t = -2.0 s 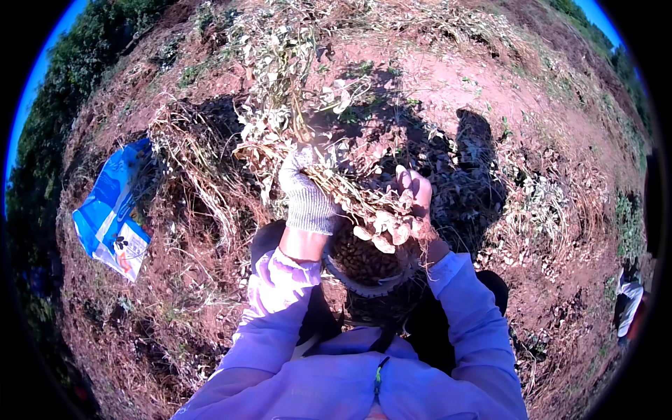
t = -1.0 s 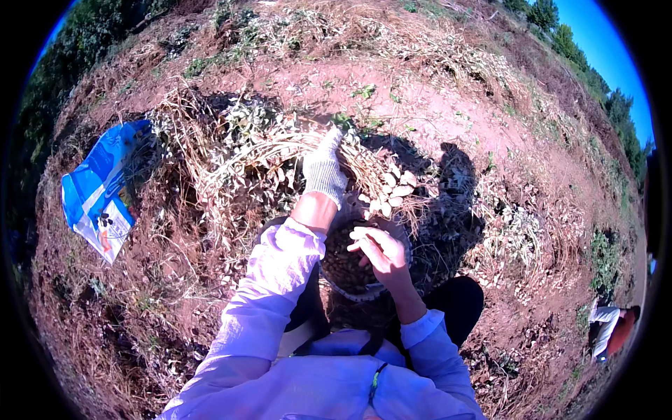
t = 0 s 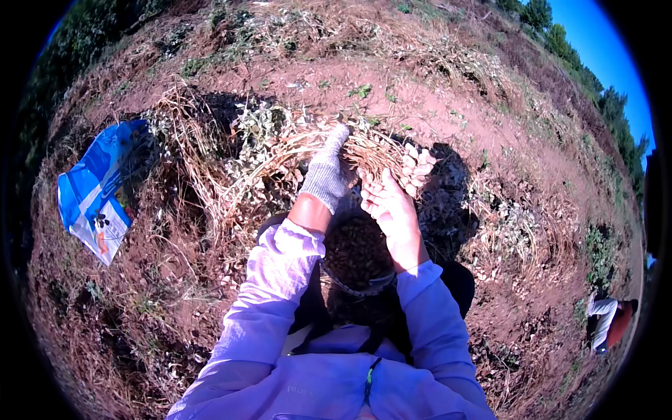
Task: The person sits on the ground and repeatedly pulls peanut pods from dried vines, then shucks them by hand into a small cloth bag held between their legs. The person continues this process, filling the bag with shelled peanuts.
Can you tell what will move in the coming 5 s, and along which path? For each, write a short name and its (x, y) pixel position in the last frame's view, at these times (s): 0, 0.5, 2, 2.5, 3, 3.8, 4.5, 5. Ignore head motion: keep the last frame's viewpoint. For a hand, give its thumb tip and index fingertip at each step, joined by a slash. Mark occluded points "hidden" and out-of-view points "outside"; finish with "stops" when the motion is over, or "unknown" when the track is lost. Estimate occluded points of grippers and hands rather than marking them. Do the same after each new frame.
bunch of dried peanut vines with pods: (320, 145) (316, 146) (291, 139) (297, 139) (305, 157) (298, 138) (302, 139) (294, 132)
left hand: (341, 128)/(353, 130) (340, 131)/(352, 134) (296, 127)/(314, 133) (305, 127)/(315, 126) (325, 146)/(334, 153) (292, 126)/(297, 133) (321, 141)/(319, 142) (310, 139)/(309, 143)
right hand: (386, 171)/(378, 182) (387, 170)/(367, 186) (328, 153)/(330, 150) (335, 163)/(329, 172) (344, 193)/(343, 206) (372, 227)/(377, 216) (379, 189)/(382, 184) (358, 185)/(372, 148)

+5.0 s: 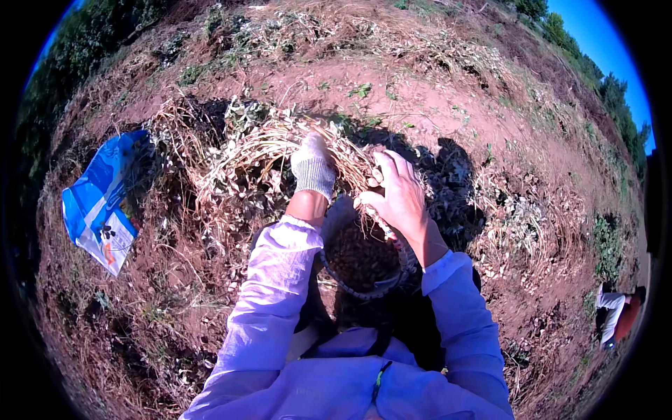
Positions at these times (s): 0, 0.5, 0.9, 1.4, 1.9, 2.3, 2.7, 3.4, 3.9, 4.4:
bunch of dried peanut vines with pods: (304, 136) (320, 131) (314, 143) (292, 137) (308, 134) (307, 137) (305, 137) (269, 150) (232, 157) (241, 153)
left hand: (321, 144)/(320, 148) (338, 121)/(349, 121) (330, 134)/(336, 138) (296, 125)/(304, 126) (332, 130)/(336, 130) (327, 135)/(332, 137) (317, 122)/(320, 130) (257, 121)/(263, 116) (222, 137)/(223, 130) unknown
right hand: (368, 190)/(382, 153) (379, 187)/(385, 163) (382, 192)/(374, 172) (391, 207)/(396, 198) (368, 205)/(375, 202) (365, 201)/(370, 195) (399, 243)/(403, 238) (330, 312)/(331, 310) (318, 287)/(321, 287) (321, 289)/(324, 290)

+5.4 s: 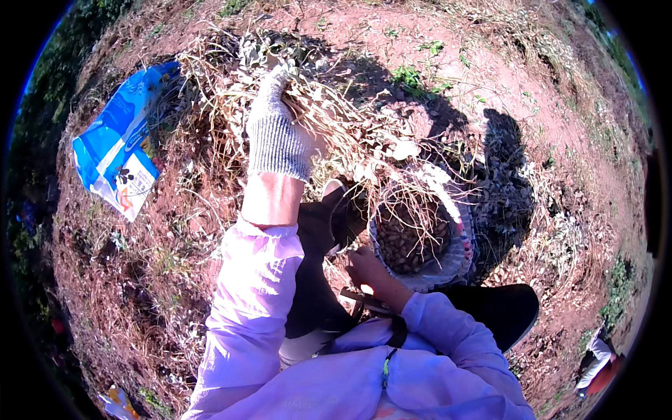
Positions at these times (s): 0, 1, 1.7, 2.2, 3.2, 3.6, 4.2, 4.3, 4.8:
bunch of dried peanut vines with pods: (299, 97) (382, 104) (404, 118) (392, 101) (216, 107) (172, 145) (196, 135) (200, 133) (303, 102)
left hand: (278, 74)/(294, 72) (381, 77)/(385, 88) (407, 95)/(416, 96) (386, 74)/(393, 73) (196, 87)/(203, 81) (156, 136)/(148, 127) (165, 126)/(174, 120) (179, 121)/(177, 112) (302, 82)/(289, 71)
right hand: (348, 273)/(346, 266) (432, 189)/(420, 186) (449, 190)/(436, 187) (427, 221)/(430, 193) (339, 225)/(340, 218) (341, 201)/(345, 202) (328, 200)/(332, 201) (329, 194)/(331, 192) (407, 241)/(405, 223)

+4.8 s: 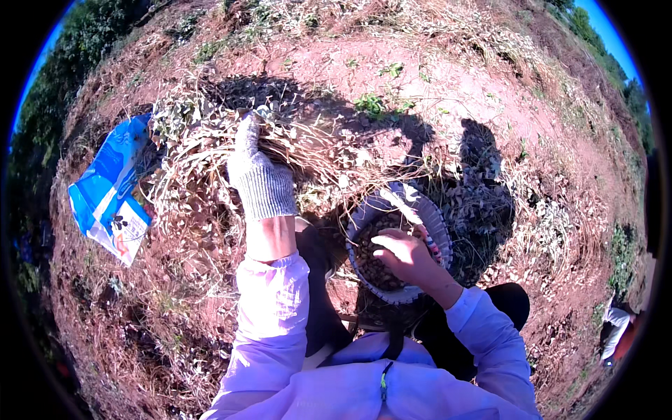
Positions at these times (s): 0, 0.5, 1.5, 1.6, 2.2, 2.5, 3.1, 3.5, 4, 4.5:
bunch of dried peanut vines with pods: (268, 145) (346, 145) (357, 158) (356, 160) (361, 169) (361, 172) (354, 162) (343, 159) (340, 165) (351, 169)
left hand: (264, 128)/(254, 119) (339, 117)/(346, 115) (350, 130)/(356, 135) (348, 133)/(356, 139) (351, 141)/(359, 146) (352, 141)/(361, 144) (344, 133)/(352, 134) (334, 130)/(348, 125) (327, 123)/(337, 121) (344, 131)/(356, 130)
right hand: (379, 255)/(376, 239) (419, 214)/(419, 201) (411, 217)/(410, 201) (416, 219)/(416, 201) (416, 217)/(413, 207) (420, 230)/(415, 216) (404, 251)/(400, 227) (424, 217)/(422, 199) (416, 233)/(411, 192) (411, 232)/(409, 201)

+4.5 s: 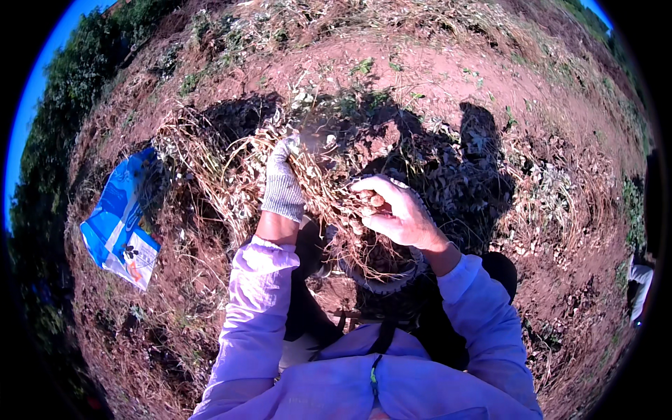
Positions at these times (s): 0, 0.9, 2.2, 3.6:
bunch of dried peanut vines with pods: (302, 168) (321, 165) (299, 169) (300, 151)
left hand: (289, 135)/(300, 132) (311, 133)/(320, 136) (285, 136)/(298, 126) (307, 168)/(335, 156)
right hand: (368, 217)/(358, 187) (386, 205)/(380, 199) (374, 205)/(363, 192) (355, 262)/(359, 244)

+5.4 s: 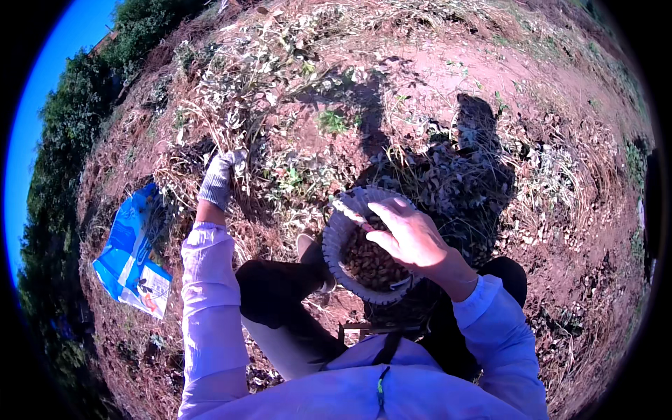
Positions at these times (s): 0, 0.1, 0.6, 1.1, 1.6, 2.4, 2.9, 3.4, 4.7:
bunch of dried peanut vines with pods: (231, 115) (241, 173) stops
white woven basket of peanuts: (374, 247) (374, 247) (388, 238) (393, 233) (393, 233) (383, 238) (395, 234) (390, 231) (391, 221)
tangled heap of leafy peanut vines: (443, 176) (443, 176) (443, 176) (443, 176) (477, 169) (491, 160) (523, 134) (448, 143) (436, 150)
left hand: (236, 162)/(233, 162) (236, 178)/(219, 181) (350, 250)/(353, 235) (362, 271)/(357, 257) (366, 268)/(358, 259) (341, 272)/(346, 261) (366, 271)/(367, 259) (367, 275)/(365, 266) (373, 207)/(379, 193)
right hand: (375, 232)/(376, 200) (417, 208)/(421, 178) (521, 221)/(519, 221) (479, 249)/(505, 230) (490, 236)/(504, 232) (513, 236)/(525, 232) (569, 177)/(571, 183) (470, 205)/(481, 192) (477, 200)/(484, 196)

